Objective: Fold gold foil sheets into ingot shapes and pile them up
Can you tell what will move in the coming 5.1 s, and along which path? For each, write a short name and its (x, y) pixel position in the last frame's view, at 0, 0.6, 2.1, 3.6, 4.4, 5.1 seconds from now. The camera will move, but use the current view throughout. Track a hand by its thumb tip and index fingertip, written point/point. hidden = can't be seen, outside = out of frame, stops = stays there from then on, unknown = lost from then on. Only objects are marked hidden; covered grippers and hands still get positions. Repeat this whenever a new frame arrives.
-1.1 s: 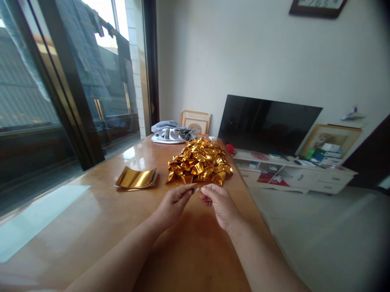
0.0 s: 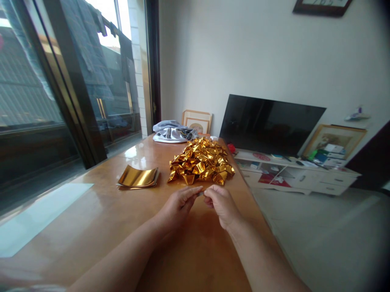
folded gold foil sheet: (202, 193) (203, 194) (192, 197) (194, 198) (193, 197) (194, 202)
left hand: (197, 197)/(205, 189) (199, 200)/(208, 193) (195, 192)/(188, 192) (195, 194)/(193, 192) (196, 193)/(194, 196) (191, 190)/(193, 192)
right hand: (206, 193)/(207, 197) (206, 193)/(207, 197) (197, 193)/(195, 193) (195, 198)/(197, 198) (196, 200)/(197, 200) (198, 194)/(197, 200)

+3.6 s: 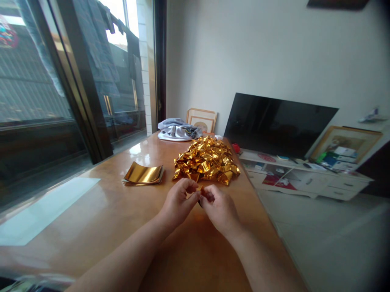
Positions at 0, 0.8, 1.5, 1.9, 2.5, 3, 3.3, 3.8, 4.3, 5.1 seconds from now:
left hand: (201, 193)/(199, 190) (201, 191)/(200, 194) (197, 188)/(199, 190) (194, 184)/(192, 191) (192, 185)/(188, 183) (198, 190)/(199, 188) (199, 191)/(199, 189) (194, 189)/(195, 188) stops
right hand: (200, 196)/(202, 196) (201, 198)/(202, 199) (204, 193)/(202, 198) (206, 189)/(202, 197) (205, 189)/(205, 188) (205, 191)/(206, 192) (205, 192)/(204, 190) (211, 189)/(208, 188) (211, 194)/(209, 198) (214, 184)/(212, 193)

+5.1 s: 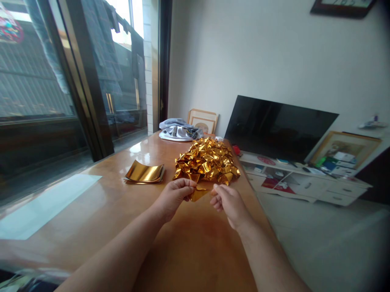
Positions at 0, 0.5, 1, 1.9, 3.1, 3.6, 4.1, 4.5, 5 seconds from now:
left hand: (195, 190)/(196, 188) (196, 190)/(197, 184) (194, 191)/(195, 185) (200, 195)/(201, 191) (192, 192)/(194, 191) (192, 188)/(191, 191) (189, 185)/(190, 185) (193, 189)/(189, 189) (192, 189)/(187, 190)
right hand: (215, 185)/(212, 194) (212, 188)/(211, 196) (213, 186)/(212, 192) (204, 196)/(202, 201) (212, 191)/(213, 200) (212, 190)/(211, 198) (209, 189)/(206, 196) (209, 191)/(204, 191) (206, 193)/(203, 193)

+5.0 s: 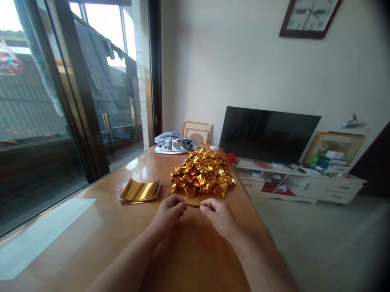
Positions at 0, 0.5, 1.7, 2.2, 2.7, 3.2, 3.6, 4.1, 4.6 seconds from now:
left hand: (188, 204)/(183, 205) (192, 206)/(186, 205) (191, 205)/(190, 209) (191, 204)/(190, 200) stops
right hand: (202, 207)/(200, 207) (202, 207)/(201, 205) (201, 209)/(202, 206) (205, 206)/(202, 205) (204, 204)/(202, 196) stops

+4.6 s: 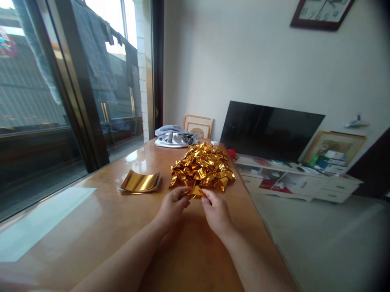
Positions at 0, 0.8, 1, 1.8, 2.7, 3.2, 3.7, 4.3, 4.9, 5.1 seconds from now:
folded gold foil sheet: (196, 192) (196, 196) (196, 197) (196, 201) (199, 205) (200, 205) (199, 203) (200, 202) (197, 200) (197, 201)
left hand: (193, 197)/(192, 191) (192, 203)/(196, 195) (191, 203)/(196, 194) (191, 204)/(193, 195) (197, 204)/(195, 212) (196, 204)/(194, 212) (197, 209)/(194, 216) (195, 208)/(195, 213) (193, 206)/(193, 210) (193, 208)/(194, 210)
right hand: (204, 199)/(200, 190) (204, 199)/(200, 192) (204, 201)/(200, 193) (200, 204)/(199, 203) (206, 199)/(205, 205) (205, 198)/(205, 203) (205, 195)/(204, 201) (206, 195)/(205, 201) (202, 203)/(206, 210) (203, 203)/(206, 209)

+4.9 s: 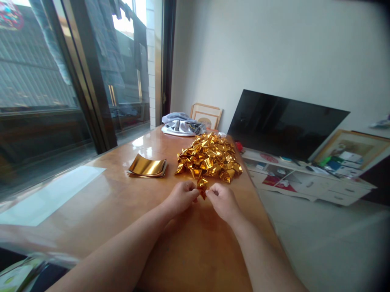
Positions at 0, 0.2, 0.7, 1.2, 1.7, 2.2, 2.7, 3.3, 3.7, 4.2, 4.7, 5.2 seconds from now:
folded gold foil sheet: (203, 188) (203, 189) (202, 188) (198, 182) (199, 183) (199, 187) (202, 196) (201, 196) (200, 196) (197, 187) (197, 186) (199, 185)
left hand: (198, 193)/(197, 197) (198, 195)/(199, 197) (200, 194)/(197, 199) (197, 188)/(194, 193) (200, 187)/(195, 192) (197, 187)/(201, 182) (199, 191)/(200, 195) (198, 191)/(199, 193) (199, 189)/(197, 192) (194, 181)/(192, 184) stops
right hand: (208, 192)/(211, 198) (208, 191)/(211, 198) (208, 192)/(210, 197) (212, 185)/(212, 193) (203, 189)/(208, 200) (209, 196)/(213, 202) (209, 194)/(211, 199) (210, 193)/(212, 199) (211, 191)/(212, 198) (207, 189)/(211, 199) (200, 193)/(204, 205) (200, 192)/(200, 203)

